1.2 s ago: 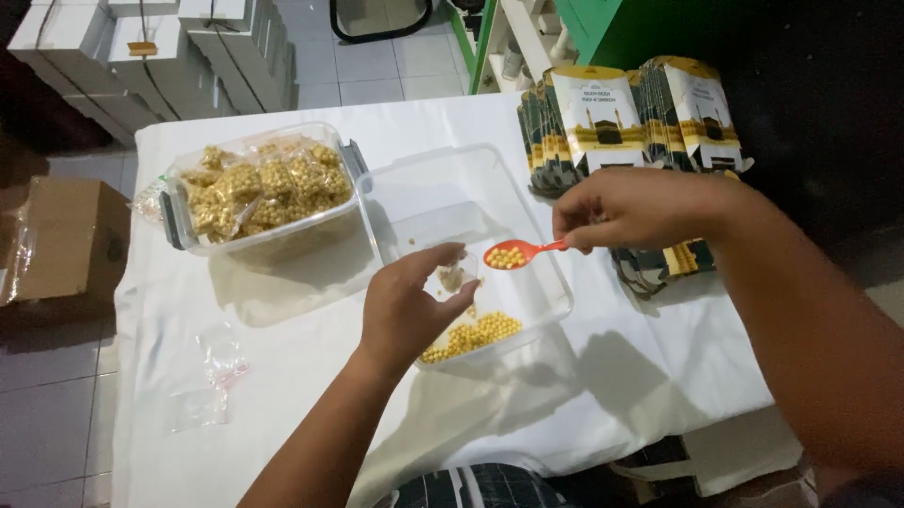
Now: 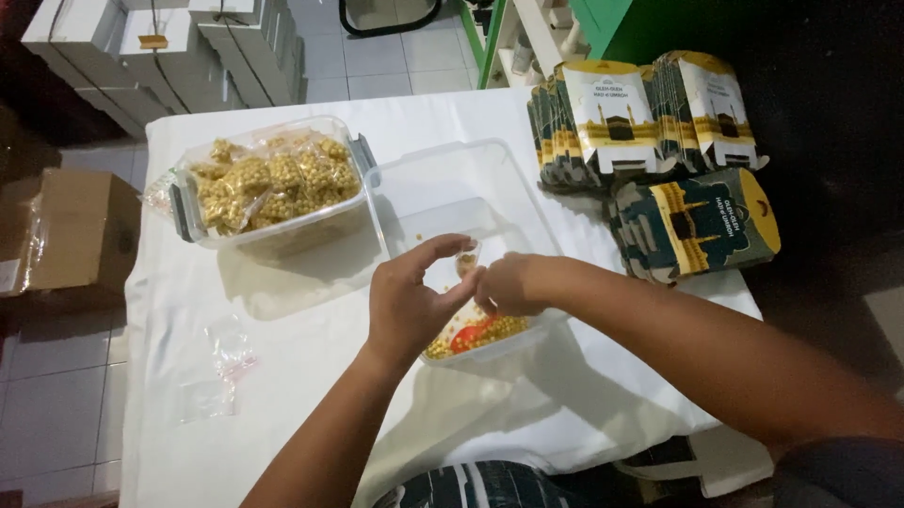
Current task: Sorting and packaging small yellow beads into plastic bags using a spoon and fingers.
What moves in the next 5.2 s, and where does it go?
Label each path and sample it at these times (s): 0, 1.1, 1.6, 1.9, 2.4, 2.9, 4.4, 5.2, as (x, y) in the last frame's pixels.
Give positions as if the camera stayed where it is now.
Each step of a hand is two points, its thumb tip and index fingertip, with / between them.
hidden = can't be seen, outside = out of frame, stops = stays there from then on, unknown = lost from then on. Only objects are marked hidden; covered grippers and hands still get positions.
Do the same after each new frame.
red plastic spoon: (473, 332) (482, 303) (528, 249) (511, 249) (470, 317) stops
small clear plastic bag of yellow beads: (466, 262) (460, 263) (462, 271) (463, 271) (462, 266) (468, 264) (477, 272) (296, 178)
left hand: (481, 269)/(466, 240) (475, 265)/(461, 236) (482, 280)/(473, 240) (482, 283)/(473, 243) (473, 265)/(464, 250) (480, 267)/(458, 240) (469, 259)/(472, 260) (310, 194)/(306, 166)
right hand: (507, 310)/(502, 317) (521, 285)/(520, 290) (572, 232)/(569, 240) (549, 235)/(546, 240) (490, 287)/(493, 285) (473, 294)/(461, 273) (488, 255)/(489, 262) (462, 292)/(478, 282)

